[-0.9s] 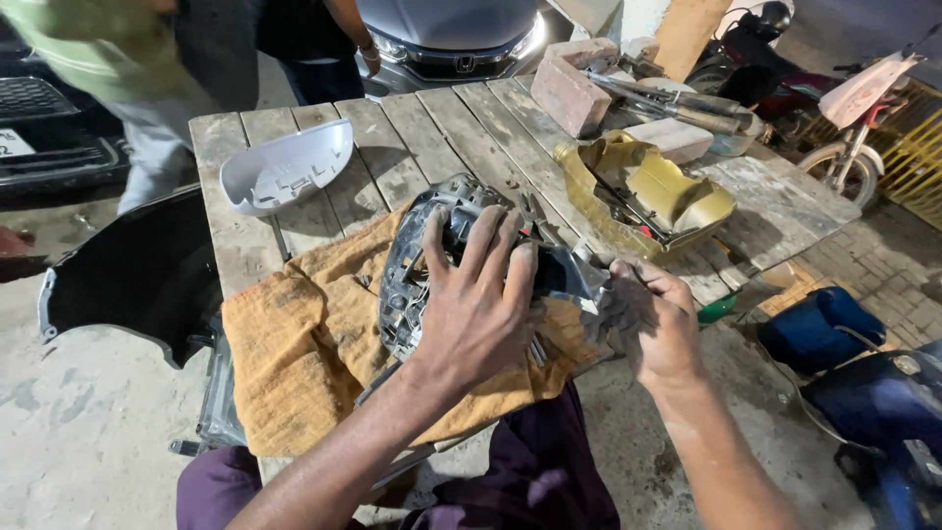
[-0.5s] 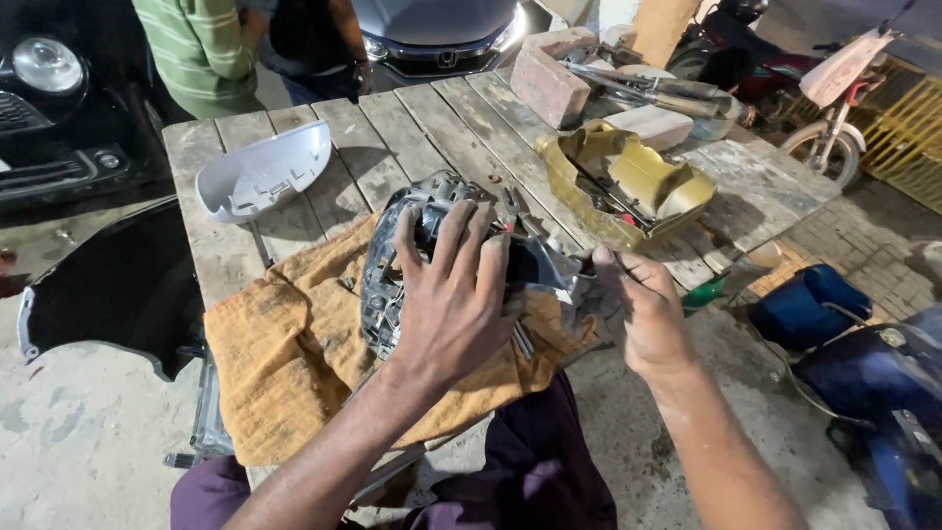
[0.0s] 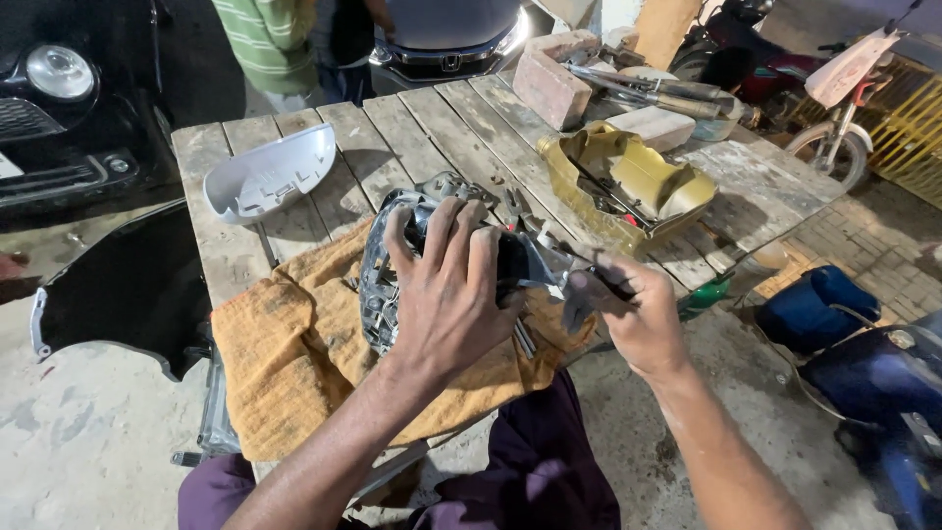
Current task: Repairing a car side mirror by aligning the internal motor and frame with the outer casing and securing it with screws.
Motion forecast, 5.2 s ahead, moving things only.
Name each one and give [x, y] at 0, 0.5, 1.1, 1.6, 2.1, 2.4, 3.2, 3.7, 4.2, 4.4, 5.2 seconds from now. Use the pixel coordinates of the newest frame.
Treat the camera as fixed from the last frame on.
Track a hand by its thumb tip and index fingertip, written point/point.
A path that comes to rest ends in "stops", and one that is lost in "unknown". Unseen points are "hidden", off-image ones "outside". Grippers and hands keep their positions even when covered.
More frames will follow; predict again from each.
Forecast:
black side mirror assembly: [446, 268] [442, 268] [419, 263] [400, 256] [351, 257] [349, 260] [358, 258] [366, 255] stops
black-handled screwdriver: [606, 281] [595, 275] [566, 258] [501, 218] [416, 210] [405, 210] [409, 210] [410, 218] [425, 225] [427, 219] [426, 207]
left hand: [506, 286]/[493, 243] [504, 285]/[491, 246] [467, 254]/[439, 202] [436, 216]/[390, 174] [397, 218]/[320, 176] [395, 214]/[319, 175] [409, 216]/[340, 177] [406, 217]/[350, 178] [403, 219]/[351, 176] [403, 220]/[355, 177] [411, 222]/[360, 178]
right hand: [567, 269]/[570, 301] [585, 265]/[580, 294] [553, 241]/[549, 248] [502, 216]/[502, 208] [414, 209]/[411, 198] [406, 206]/[402, 196] [426, 195]/[395, 189] [435, 225]/[397, 226] [462, 244]/[409, 245] [465, 238]/[417, 241] [429, 190]/[406, 185]

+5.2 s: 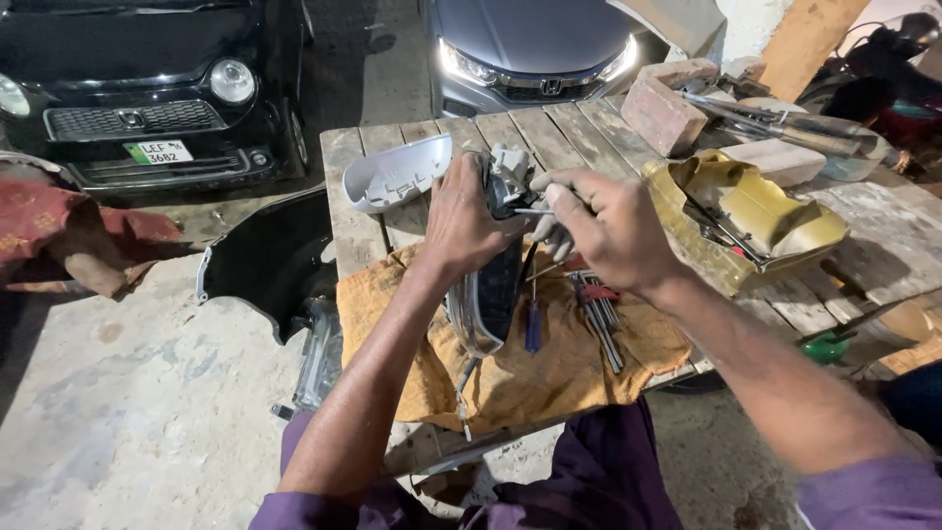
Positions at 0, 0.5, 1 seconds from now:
right hand: [557, 196]/[534, 190] [558, 199]/[549, 200] [567, 187]/[555, 203]

